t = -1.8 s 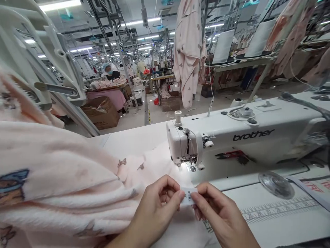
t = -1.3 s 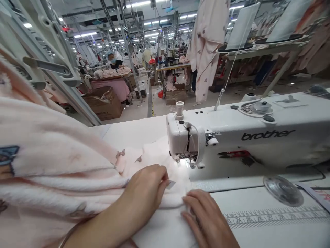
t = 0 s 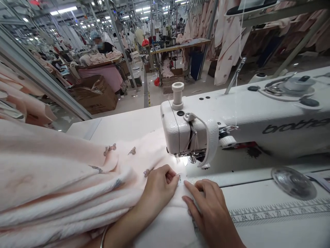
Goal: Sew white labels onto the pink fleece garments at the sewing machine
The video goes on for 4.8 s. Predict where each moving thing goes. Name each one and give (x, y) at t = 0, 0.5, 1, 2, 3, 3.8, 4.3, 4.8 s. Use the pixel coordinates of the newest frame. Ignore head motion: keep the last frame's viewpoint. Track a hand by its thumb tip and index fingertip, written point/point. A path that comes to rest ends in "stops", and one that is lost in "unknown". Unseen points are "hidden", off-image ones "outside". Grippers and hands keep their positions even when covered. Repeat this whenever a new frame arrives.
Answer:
pink fleece garment: (85, 183) (86, 182) (85, 181) (81, 183) (80, 182) (80, 173) (77, 174) (82, 173)
small white label: (179, 178) (179, 178) (179, 179) (180, 182) (181, 181) (176, 165) (176, 163) (176, 160)
left hand: (177, 176)/(176, 182) (177, 176)/(176, 181) (176, 176)/(175, 181) (174, 214)/(183, 187) (173, 209)/(182, 187) (169, 191)/(176, 170) (168, 189)/(175, 171) (168, 184)/(174, 169)
right hand: (189, 196)/(186, 184) (188, 196)/(185, 184) (189, 196)/(185, 183) (189, 195)/(185, 184) (190, 196)/(187, 183) (182, 177)/(178, 167) stops

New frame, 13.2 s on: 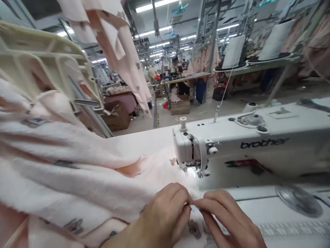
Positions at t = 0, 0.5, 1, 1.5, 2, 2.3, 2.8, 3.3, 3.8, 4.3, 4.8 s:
pink fleece garment: (82, 183) (82, 183) (82, 183) (111, 180) (110, 179) (112, 179) (116, 177) stops
small white label: hidden (193, 196) (193, 202) (183, 181) (185, 181) (186, 182) (188, 182) stops
left hand: (188, 212)/(192, 203) (194, 197)/(186, 202) (196, 202)/(189, 204) (178, 180)/(180, 184) (168, 183)/(172, 188) (172, 189)/(176, 191) (186, 181)/(183, 185) (184, 182)/(184, 186) (184, 182)/(185, 186) (182, 184)/(184, 180) (187, 209)/(191, 189)
right hand: (209, 212)/(198, 207) (201, 197)/(200, 201) (198, 198)/(201, 210) (199, 221)/(192, 212) (194, 209)/(193, 218) (194, 202)/(196, 212) (196, 194)/(196, 188) (198, 197)/(193, 187) stops

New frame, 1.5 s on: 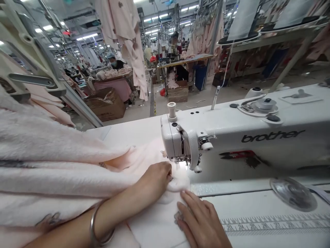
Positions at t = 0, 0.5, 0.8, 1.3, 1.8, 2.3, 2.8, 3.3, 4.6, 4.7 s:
pink fleece garment: (85, 179) (86, 177) (86, 177) (93, 175) (95, 174) (95, 174) (93, 175) stops
small white label: (172, 175) (174, 175) (175, 175) (177, 175) (178, 176) stops
left hand: (167, 174)/(168, 178) (156, 177)/(160, 182) (159, 185)/(162, 187) (175, 174)/(172, 178) (174, 175)/(173, 179) (173, 175)/(174, 179) (171, 177)/(173, 173) (174, 204)/(180, 183) stops
right hand: (185, 217)/(179, 207) (181, 206)/(179, 213) (181, 199)/(183, 208) (185, 189)/(185, 182) (186, 190)/(182, 181) (186, 189)/(182, 180) (186, 189)/(182, 179) (188, 189)/(182, 179) (190, 189)/(185, 176) (192, 189)/(183, 176)

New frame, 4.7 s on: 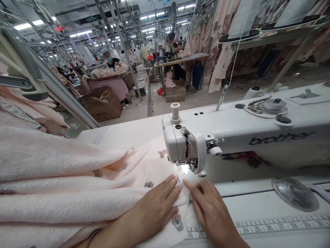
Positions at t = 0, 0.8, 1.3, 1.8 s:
pink fleece garment: (88, 185) (89, 179) (88, 180) (94, 177)
small white label: (181, 180) (177, 174) (177, 170) (176, 169)
left hand: (175, 209)/(182, 187) (172, 203)/(179, 183) (172, 197)/(178, 178) (171, 191)/(175, 176)
right hand: (195, 194)/(185, 179) (196, 188)/(180, 178) (197, 186)/(180, 174) (199, 185)/(180, 173)

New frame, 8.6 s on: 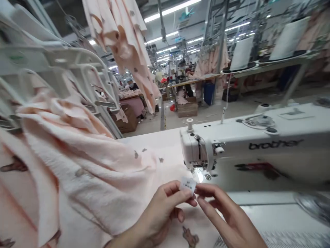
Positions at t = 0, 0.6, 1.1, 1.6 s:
pink fleece garment: (88, 179) (88, 179) (88, 179) (123, 177)
small white label: (188, 185) (193, 199) (198, 210) (195, 182)
left hand: (193, 191)/(196, 194) (197, 202)/(191, 206) (198, 207)/(192, 209) (193, 179)/(191, 183)

